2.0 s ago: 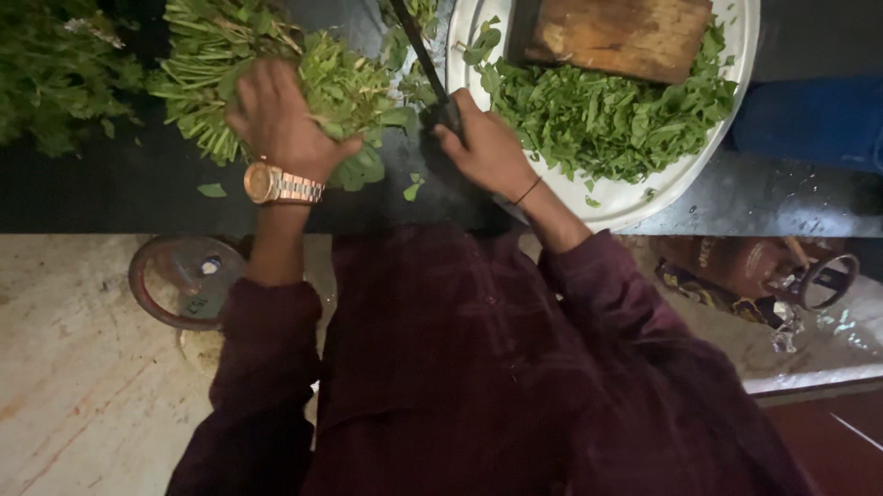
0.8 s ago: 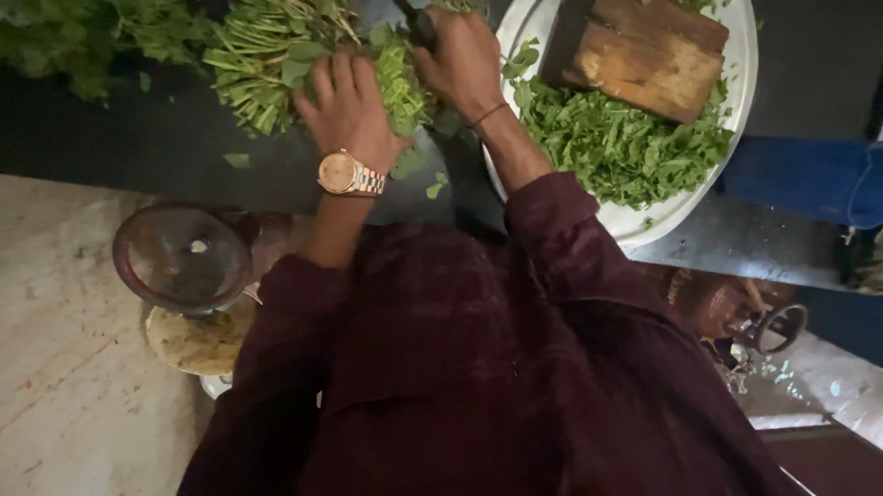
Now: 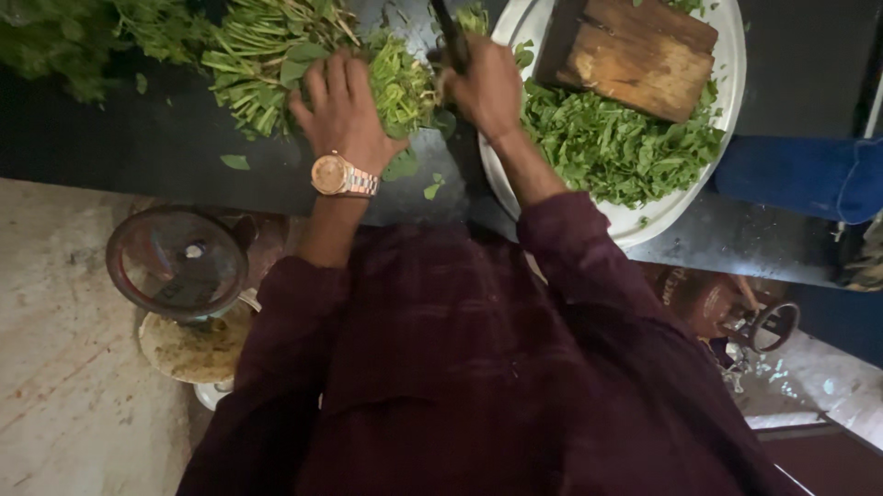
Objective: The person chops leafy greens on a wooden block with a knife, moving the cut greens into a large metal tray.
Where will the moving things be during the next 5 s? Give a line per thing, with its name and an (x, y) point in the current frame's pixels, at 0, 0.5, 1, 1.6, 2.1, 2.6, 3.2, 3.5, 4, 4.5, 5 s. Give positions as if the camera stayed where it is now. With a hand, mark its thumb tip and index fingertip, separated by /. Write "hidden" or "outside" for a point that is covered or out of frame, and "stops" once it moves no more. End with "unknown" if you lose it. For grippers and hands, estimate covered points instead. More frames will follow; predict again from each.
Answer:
dark-bladed kitchen knife: (448, 30) (587, 50) (497, 67) (411, 83) (417, 106) (451, 119) (445, 103) (425, 102) (431, 82) (439, 120) (483, 107)
left hand: (406, 135)/(357, 62) (404, 139)/(356, 59) (402, 136)/(348, 56) (403, 128)/(353, 54) (403, 131)/(354, 55) (405, 128)/(344, 45) (405, 134)/(344, 48) (412, 127)/(341, 44) (408, 130)/(342, 44) (400, 135)/(343, 51) (396, 143)/(347, 53)
right hand: (446, 64)/(459, 57) (555, 61)/(567, 65) unknown

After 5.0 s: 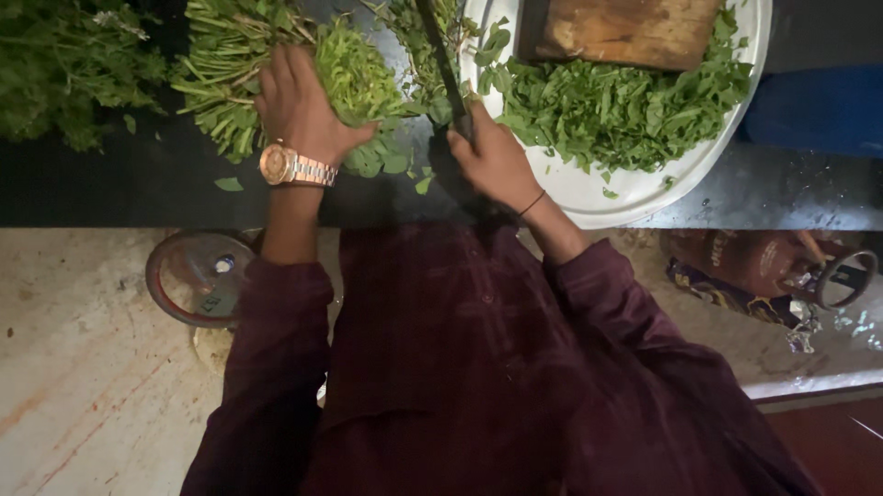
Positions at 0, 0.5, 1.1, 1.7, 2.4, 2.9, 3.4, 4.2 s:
dark-bladed kitchen knife: (447, 72) (422, 78) (388, 62) (398, 53) (589, 52) (627, 94) (589, 71) (567, 89)
bunch of leafy greens: (350, 83) (349, 81) (329, 85) (340, 115) (559, 36) (560, 47) (557, 52) (576, 54)
left hand: (370, 126)/(297, 44) (370, 120)/(296, 42) (348, 125)/(266, 38) (362, 156)/(302, 81) (533, 68)/outside (540, 37)/(550, 16) (548, 18)/(552, 13) (545, 38)/(589, 16)
right hand: (454, 137)/(467, 108) (428, 140)/(416, 118) (382, 131)/(386, 102) (391, 135)/(380, 79) (548, 75)/(562, 45) (595, 116)/(623, 93) (564, 98)/(587, 102) (543, 121)/(567, 111)

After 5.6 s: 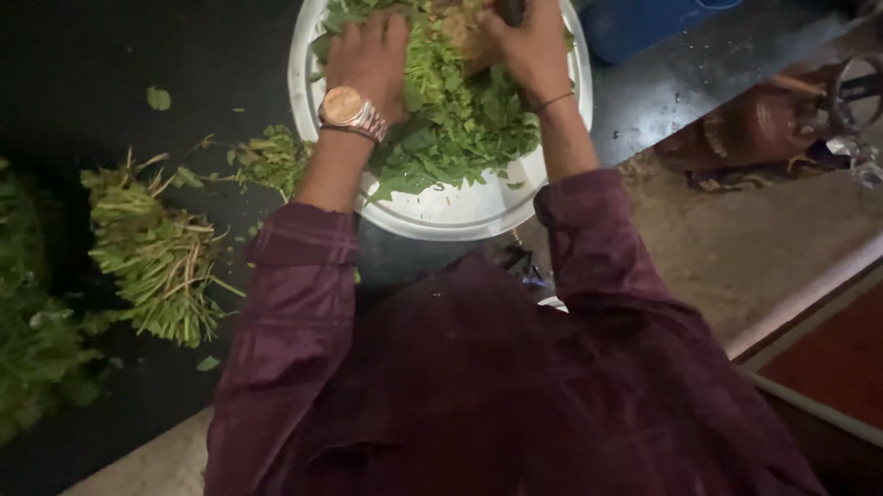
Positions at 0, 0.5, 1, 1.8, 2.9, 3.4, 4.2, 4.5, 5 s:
dark-bladed kitchen knife: (509, 11) (479, 46) (428, 84) (436, 86) (438, 90) (468, 78) (449, 80) (428, 77) (434, 96)
bunch of leafy greens: (419, 66) (414, 72) (410, 77) (418, 74) (414, 82) (400, 42) (401, 66) (401, 65) (397, 74)
left hand: (395, 101)/(398, 18) (399, 103)/(395, 23) (395, 94)/(392, 32) (410, 108)/(402, 20) (395, 78)/(414, 35) (397, 72)/outside (377, 74)/(386, 18) (377, 76)/(384, 27) (370, 75)/(391, 18)
right hand: (476, 18)/(486, 0) (445, 58)/(453, 34) (430, 137)/(451, 117) (452, 138)/(458, 117) (447, 141)/(455, 119) (463, 130)/(478, 114) (446, 132)/(460, 117) (427, 139)/(439, 116) (445, 148)/(457, 126)

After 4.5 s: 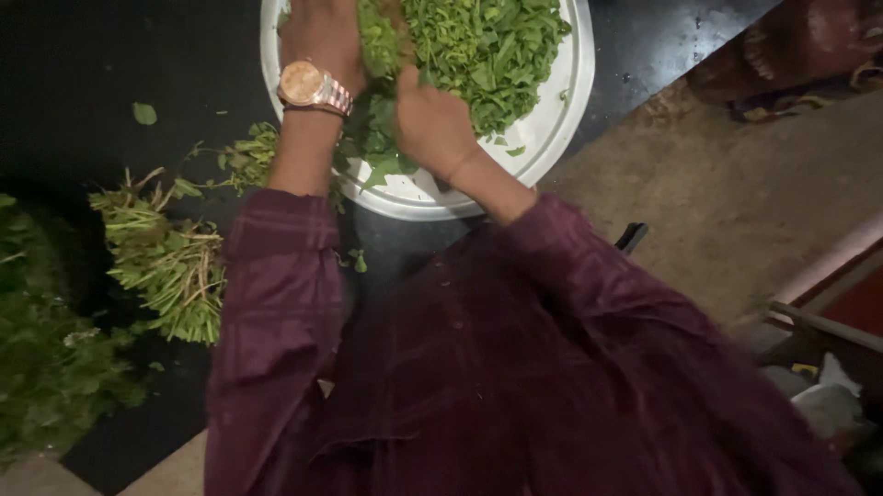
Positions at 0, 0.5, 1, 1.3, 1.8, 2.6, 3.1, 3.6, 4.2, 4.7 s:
dark-bladed kitchen knife: (400, 48) (411, 67) (397, 54) (392, 54) (399, 57) (401, 82) (389, 61) (396, 74) (411, 56) (369, 49)
bunch of leafy greens: (370, 39) (366, 50) (368, 48) (366, 46) (366, 49) (367, 56) (366, 50) (371, 51) (364, 44) (360, 50)
left hand: (348, 55)/outside (339, 56)/outside (343, 46)/outside (341, 54)/(344, 0) (339, 52)/outside (339, 45)/(338, 2) (343, 61)/outside (355, 59)/outside (350, 60)/outside (336, 43)/outside
right hand: (409, 115)/(418, 88) (431, 122)/(441, 96) (405, 109)/(421, 84) (409, 107)/(414, 80) (423, 113)/(433, 87) (410, 123)/(421, 97) (410, 112)/(417, 85) (410, 124)/(421, 97) (422, 120)/(434, 94) (389, 104)/(401, 77)

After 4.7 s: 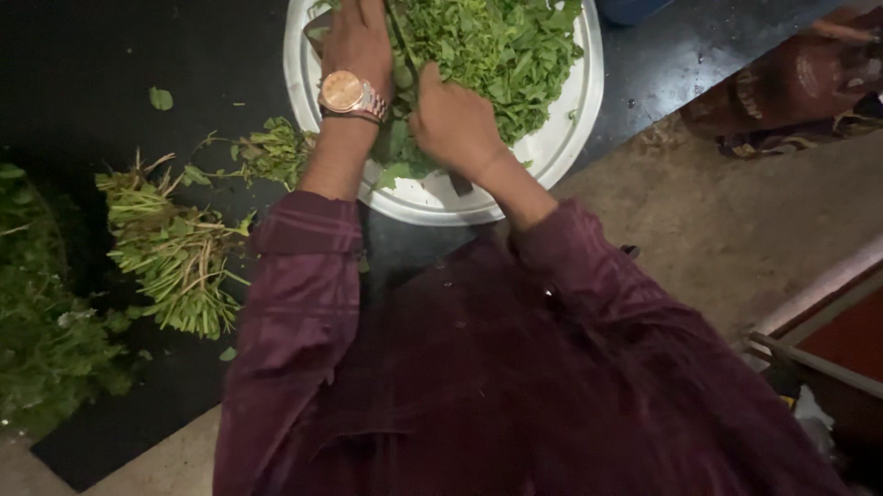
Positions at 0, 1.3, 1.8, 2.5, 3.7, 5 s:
dark-bladed kitchen knife: (407, 55) (411, 69) (413, 71) (442, 56) (424, 76) (434, 67)
left hand: (373, 46)/(366, 1) (376, 64)/(375, 14) (381, 63)/outside (373, 59)/outside (382, 58)/outside (376, 59)/outside
right hand: (421, 108)/(434, 83) (420, 123)/(431, 92) (431, 123)/(441, 91) (446, 116)/(464, 95) (430, 117)/(449, 99) (439, 121)/(458, 109)

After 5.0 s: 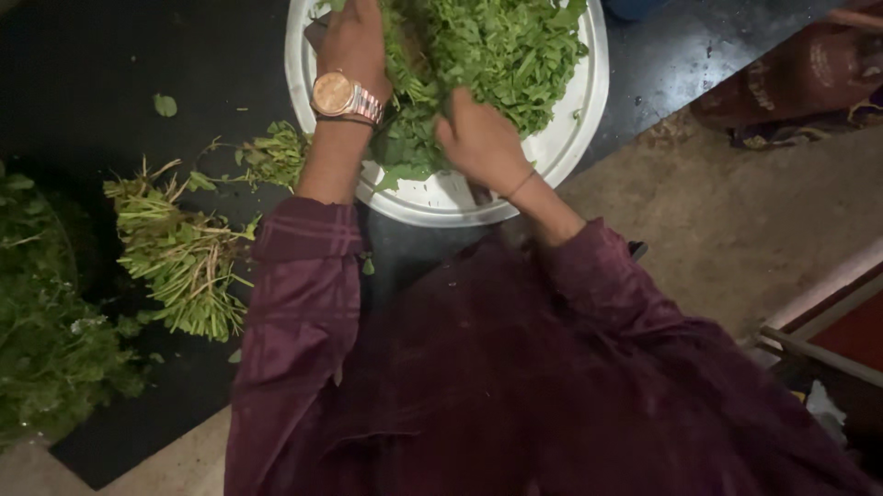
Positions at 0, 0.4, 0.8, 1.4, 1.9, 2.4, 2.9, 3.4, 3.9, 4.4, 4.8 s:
dark-bladed kitchen knife: (429, 69) (417, 88) (427, 68) (402, 69) (405, 72) (408, 78) (406, 65) (442, 62) (436, 69) (423, 78) (415, 73)
left hand: (372, 63)/(369, 2) (374, 68)/(368, 7) (371, 61)/(360, 4) (362, 12)/(361, 13) (367, 19)/(364, 15) (361, 23)/(363, 10) (360, 38)/(364, 12) (367, 54)/outside (372, 76)/(364, 1) (373, 40)/(374, 13) (373, 30)/(371, 11)
right hand: (436, 123)/(454, 110) (432, 130)/(445, 113) (436, 122)/(455, 109) (417, 119)/(436, 106) (417, 122)/(433, 107) (419, 122)/(438, 109) (426, 109)/(435, 97) (447, 111)/(463, 98) (443, 108)/(461, 98) (438, 118)/(451, 105) (427, 116)/(442, 96)

